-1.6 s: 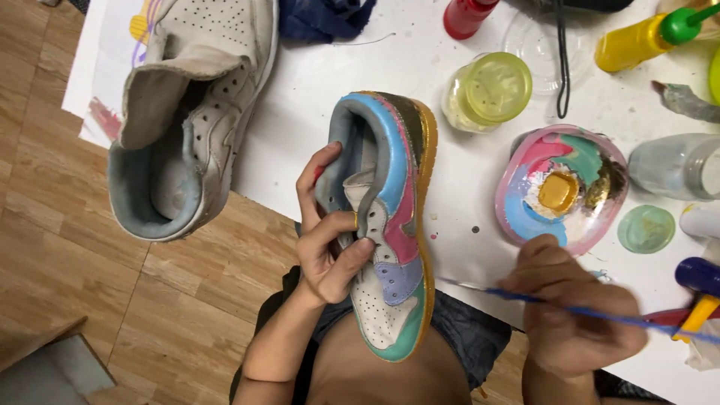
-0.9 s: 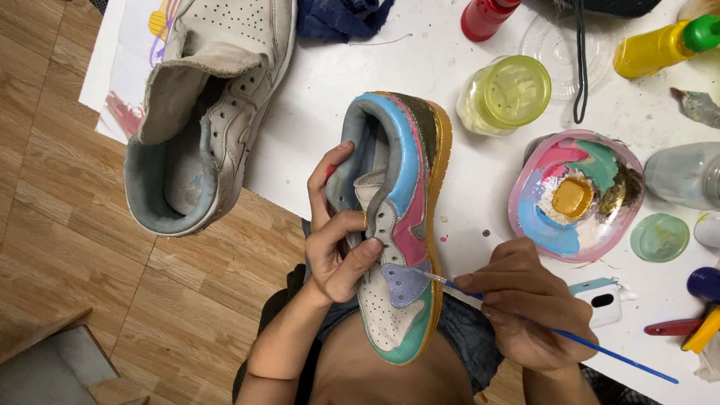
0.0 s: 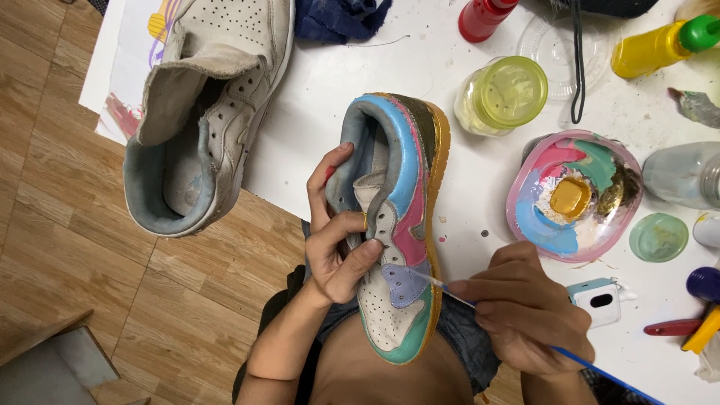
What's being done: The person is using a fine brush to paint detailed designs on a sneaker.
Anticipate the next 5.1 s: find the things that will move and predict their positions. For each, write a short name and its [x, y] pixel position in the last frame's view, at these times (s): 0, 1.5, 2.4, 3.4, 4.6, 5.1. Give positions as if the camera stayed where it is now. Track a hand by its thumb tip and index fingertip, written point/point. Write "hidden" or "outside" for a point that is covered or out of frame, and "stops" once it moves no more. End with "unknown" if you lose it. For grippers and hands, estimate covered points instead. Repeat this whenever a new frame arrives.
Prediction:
thin blue paintbrush: [538, 341] [547, 331] [545, 345] [561, 327] [588, 305] [668, 269]
left hand: [372, 243]/[383, 235] [365, 239]/[376, 233] [364, 239]/[377, 234] [365, 239]/[378, 235] [359, 242]/[370, 238] [360, 239]/[362, 237]
right hand: [484, 319]/[484, 311] [494, 312]/[486, 305] [498, 326]/[489, 315] [495, 323]/[496, 312] [537, 289]/[539, 292] [616, 226]/[620, 229]

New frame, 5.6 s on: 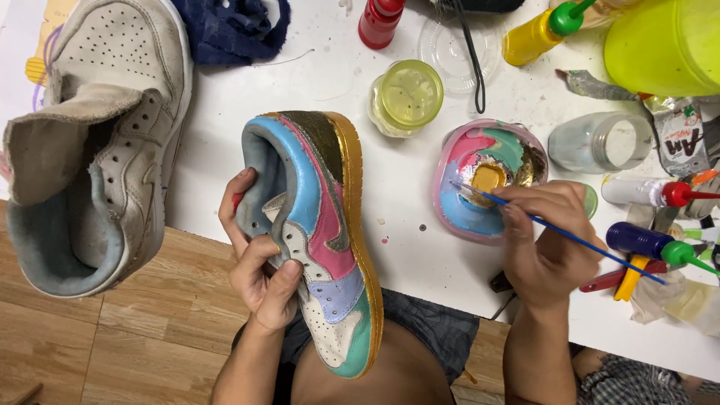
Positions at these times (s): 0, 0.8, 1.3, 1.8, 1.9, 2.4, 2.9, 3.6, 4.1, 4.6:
thin blue paintbrush: [561, 232] [467, 280] [463, 283] [472, 291] [471, 292] [476, 289] [478, 288] [482, 291] [484, 302] [471, 296]
left hand: [290, 261]/[296, 257] [282, 272]/[295, 262] stops
right hand: [514, 206]/[518, 205] [435, 297]/[436, 284] [421, 302]/[423, 287] [430, 307]/[432, 292] [425, 305]/[426, 292] [434, 303]/[433, 288] [436, 303]/[438, 288] [431, 300]/[433, 288] [427, 307]/[430, 295] [423, 316]/[429, 299]

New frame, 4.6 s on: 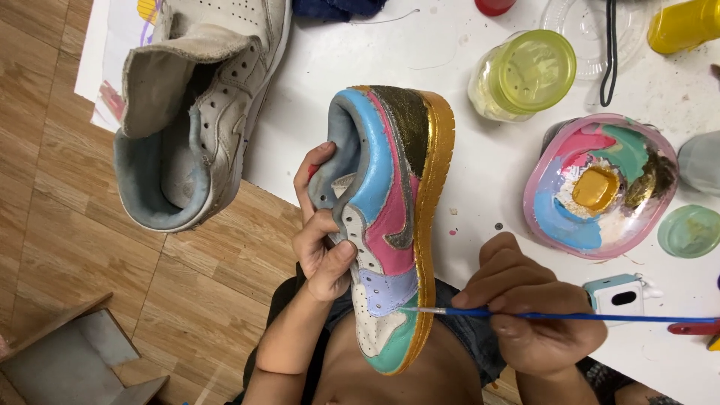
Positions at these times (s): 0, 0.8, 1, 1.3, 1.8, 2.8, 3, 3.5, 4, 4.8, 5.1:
thin blue paintbrush: [560, 316] [555, 319] [552, 325] [553, 326] [561, 318] [555, 323] [558, 314] [554, 320] [572, 316] [575, 318] [573, 323]
left hand: [345, 243]/[354, 235] [353, 247]/[369, 241] stops
right hand: [497, 325]/[504, 307] [481, 319]/[484, 307] [473, 329]/[475, 315] [479, 327]/[481, 311] [508, 312]/[517, 303] [480, 325]/[483, 313] [502, 312]/[515, 302] [483, 317]/[494, 304] [507, 304]/[519, 299] [507, 304]/[523, 296] [504, 311]/[513, 302]

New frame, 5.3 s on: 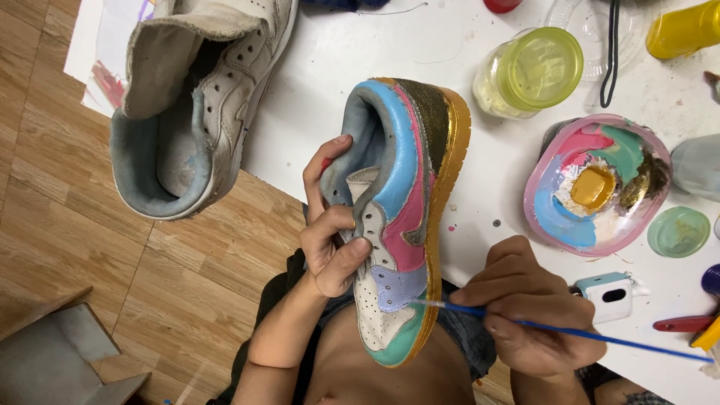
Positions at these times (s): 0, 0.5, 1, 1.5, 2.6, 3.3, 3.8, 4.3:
thin blue paintbrush: [562, 330] [645, 321] [672, 246] [690, 278] [562, 350] [554, 355] [568, 336] [568, 324]
right hand: [489, 323]/[495, 310] [658, 324]/[565, 297] [621, 204]/[628, 213] [694, 254]/[703, 280] [491, 341]/[488, 327] [493, 331]/[495, 344] [528, 335]/[512, 326] [511, 323]/[507, 312]

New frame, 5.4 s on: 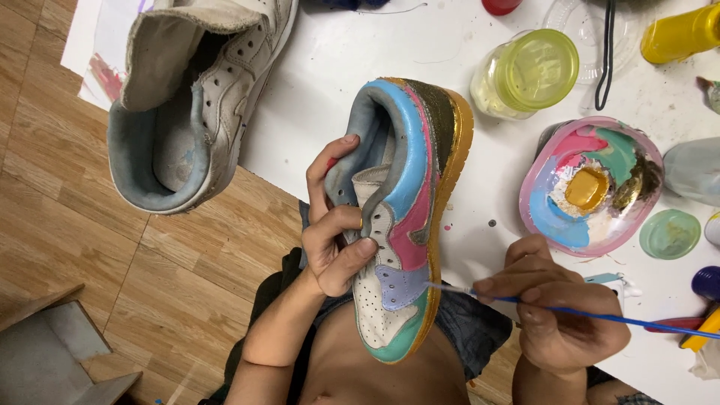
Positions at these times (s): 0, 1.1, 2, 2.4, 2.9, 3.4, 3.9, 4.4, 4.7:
multicolored painted sneaker: [399, 217] [400, 216] [399, 216] [398, 217] [398, 217] [383, 222] [371, 310] [389, 355] [384, 325]
thin blue paintbrush: [576, 312] [558, 320] [572, 323] [567, 320] [573, 332] [608, 337] outside outside outside
left hand: [365, 240]/[378, 233] [367, 238]/[380, 233] [364, 238]/[377, 232] [361, 237]/[377, 232] [364, 238]/[377, 232] [346, 245]/[356, 238] [327, 317]/[339, 290] [386, 352]/[382, 323] [384, 313]/[385, 288]
right hand: [524, 309]/[523, 296] [506, 323]/[508, 308] [529, 323]/[532, 312] [514, 314]/[517, 301] [534, 324]/[538, 317] [595, 350]/[587, 325] outside/[623, 392] outside outside

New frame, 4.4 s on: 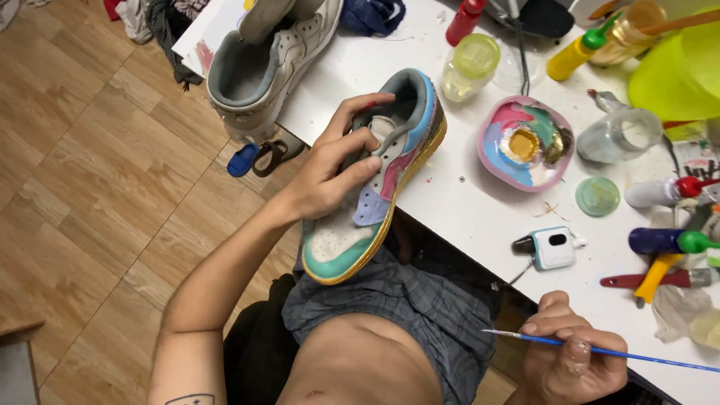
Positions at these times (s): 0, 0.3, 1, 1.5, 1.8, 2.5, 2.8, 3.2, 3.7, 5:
multicolored painted sneaker: [377, 183] [373, 188] [364, 191] [363, 193] [360, 189] [350, 167] [323, 163] [363, 175] [357, 135] [375, 228]
thin blue paintbrush: [602, 351] [586, 355] [563, 334] [559, 333] [559, 334] [556, 328] [555, 327] [556, 325] [528, 304] [526, 322]
left hand: [376, 159]/[372, 168] [375, 160]/[375, 167] [385, 195]/[377, 191] [379, 194]/[376, 169] [370, 165]/[374, 170] [334, 142]/[343, 110] [307, 145]/[398, 87] [293, 128]/[316, 121] [281, 30]/[266, 89] [338, 182]/[363, 185]
right hand: [575, 336]/[567, 338] [564, 341]/[556, 340] [538, 324]/[536, 324] [539, 321]/[537, 325] [540, 321]/[535, 325] [540, 318]/[532, 321] [542, 315]/[530, 318] [534, 310]/[507, 299] [519, 299]/[509, 285] [508, 319]/[494, 285]

